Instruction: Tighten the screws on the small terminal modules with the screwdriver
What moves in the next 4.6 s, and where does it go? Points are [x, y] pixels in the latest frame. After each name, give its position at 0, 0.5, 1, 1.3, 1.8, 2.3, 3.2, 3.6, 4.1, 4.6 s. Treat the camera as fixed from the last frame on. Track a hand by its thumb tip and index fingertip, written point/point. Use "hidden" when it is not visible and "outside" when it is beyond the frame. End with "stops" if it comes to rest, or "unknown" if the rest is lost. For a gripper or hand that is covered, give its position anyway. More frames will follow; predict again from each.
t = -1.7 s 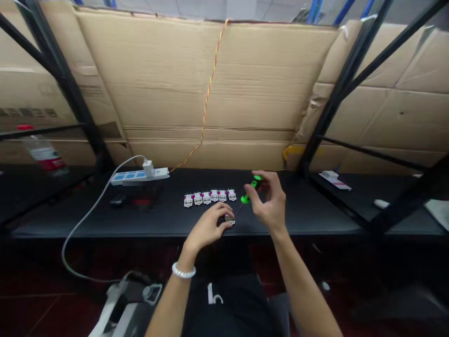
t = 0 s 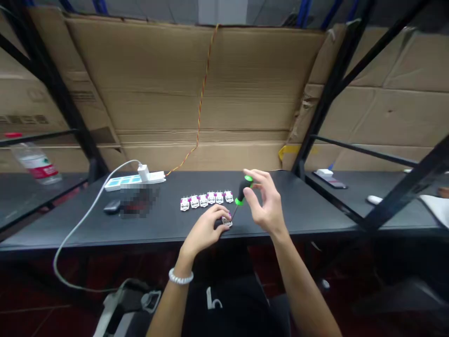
right hand: [245, 188]/[244, 171] [248, 187]/[246, 171] [247, 188]/[245, 169] [251, 185]/[249, 165] [241, 189]/[245, 170] [241, 189]/[244, 171] [248, 187]/[247, 164] stops

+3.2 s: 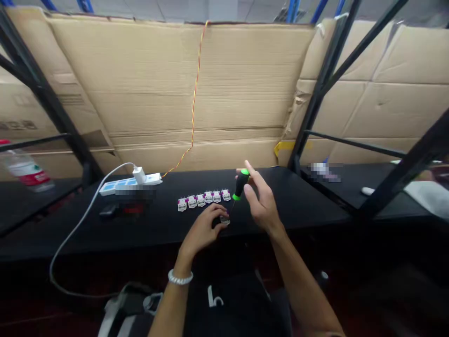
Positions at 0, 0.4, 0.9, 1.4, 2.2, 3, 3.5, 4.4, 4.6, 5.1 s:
green and black screwdriver: [239, 192] [241, 192] [241, 193] [241, 192] [241, 194] [242, 193] [253, 189] [268, 184] stops
left hand: [226, 223]/[229, 222] [226, 223]/[229, 222] [226, 223]/[230, 222] [227, 223]/[229, 222] [226, 223]/[230, 222] [226, 223]/[229, 221] [226, 217]/[230, 224] [226, 210]/[227, 218] stops
right hand: [243, 185]/[241, 162] [245, 184]/[243, 162] [239, 186]/[243, 163] [242, 186]/[241, 164] [240, 187]/[241, 165] [244, 186]/[244, 163] [256, 182]/[258, 160] [271, 177]/[273, 156] stops

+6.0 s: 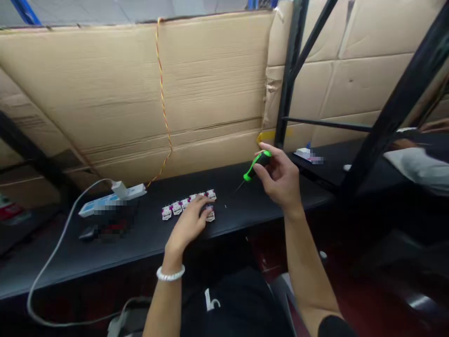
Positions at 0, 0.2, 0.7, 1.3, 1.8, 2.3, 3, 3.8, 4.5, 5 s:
green and black screwdriver: [250, 172] [243, 174] [220, 188] [216, 193] [216, 194] [215, 193] [215, 194] [209, 195] stops
left hand: [211, 208]/[217, 204] [207, 221]/[212, 206] [214, 222]/[215, 210] [213, 222]/[216, 211] stops
right hand: [253, 166]/[257, 145] [245, 167]/[252, 144] [218, 182]/[222, 161] [213, 186]/[217, 165] [213, 187]/[217, 164] [212, 187]/[217, 163] [212, 188]/[216, 165] [214, 187]/[208, 169] [210, 186]/[209, 172] [215, 184]/[207, 167]

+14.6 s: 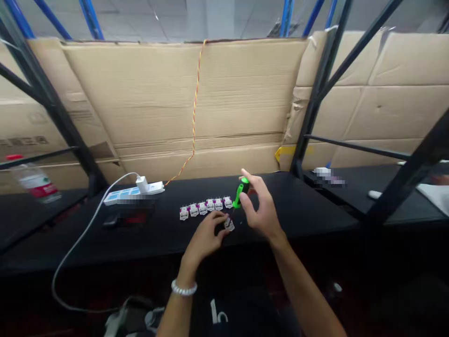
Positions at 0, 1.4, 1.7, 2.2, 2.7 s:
green and black screwdriver: [238, 199] [245, 196] [254, 193] [256, 191] [273, 187]
left hand: [228, 229]/[233, 221] [228, 228]/[233, 220] [227, 229]/[236, 219] [234, 226]/[246, 225] [241, 226]/[250, 226]
right hand: [240, 194]/[238, 171] [250, 188]/[250, 169] [253, 183]/[257, 170] [256, 180]/[261, 169] [274, 174]/[282, 165]

